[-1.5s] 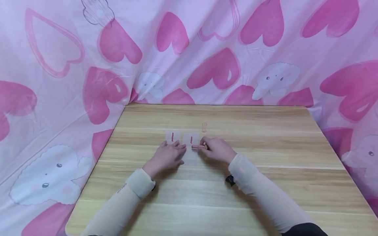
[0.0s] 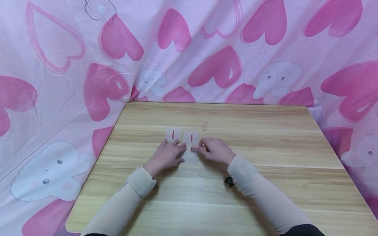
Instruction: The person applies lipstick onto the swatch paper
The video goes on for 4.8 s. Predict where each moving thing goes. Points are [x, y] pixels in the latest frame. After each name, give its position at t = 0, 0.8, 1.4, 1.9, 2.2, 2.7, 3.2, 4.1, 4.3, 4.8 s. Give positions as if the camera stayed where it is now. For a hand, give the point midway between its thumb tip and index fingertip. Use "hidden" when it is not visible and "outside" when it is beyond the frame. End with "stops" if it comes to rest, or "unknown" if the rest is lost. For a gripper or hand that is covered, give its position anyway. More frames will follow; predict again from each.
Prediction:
red lipstick in gold tube: [198, 148] [198, 151] [198, 154] [198, 155] [197, 155] [200, 149] [206, 136] [206, 127] [205, 125] [203, 121]
right hand: [199, 150] [198, 154] [197, 156] [197, 157] [197, 158] [200, 152] [207, 139] [208, 130] [208, 128] [206, 123]

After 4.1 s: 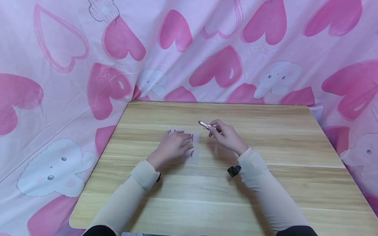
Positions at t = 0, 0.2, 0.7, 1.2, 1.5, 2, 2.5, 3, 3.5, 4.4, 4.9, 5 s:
red lipstick in gold tube: [206, 126] [205, 124] [204, 119] [202, 119] [203, 121] [203, 123] [203, 121] [203, 120] [202, 120] [202, 119] stops
left hand: [193, 142] [196, 137] [203, 123] [207, 119] [208, 119] [209, 123] [208, 121] [207, 119] [207, 119] [206, 117] stops
right hand: [209, 128] [208, 126] [206, 122] [202, 125] [204, 126] [204, 128] [203, 125] [203, 126] [203, 124] [203, 122] stops

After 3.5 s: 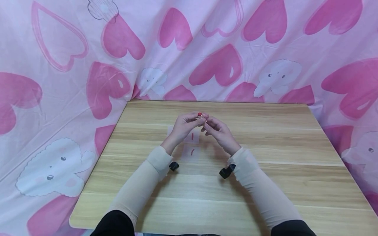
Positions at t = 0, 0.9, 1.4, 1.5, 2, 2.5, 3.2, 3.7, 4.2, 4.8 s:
red lipstick in gold tube: [203, 119] [202, 118] [203, 116] [203, 116] [204, 115] [204, 115] [205, 116] [213, 115] stops
right hand: [203, 123] [203, 121] [204, 120] [204, 119] [204, 119] [204, 120] [205, 120] [212, 120] [215, 119] [216, 118]

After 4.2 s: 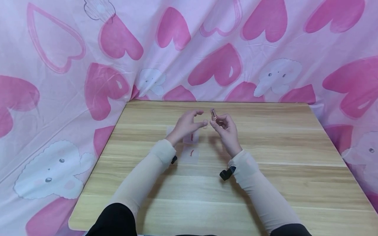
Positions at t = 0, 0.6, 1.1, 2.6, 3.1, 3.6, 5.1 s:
clear pink lipstick cap: [206, 125] [206, 122] [205, 122] [207, 108] [206, 105] [209, 107] [210, 113]
left hand: [206, 117] [210, 119] [209, 122] [207, 106] [205, 99] [210, 101] [212, 108]

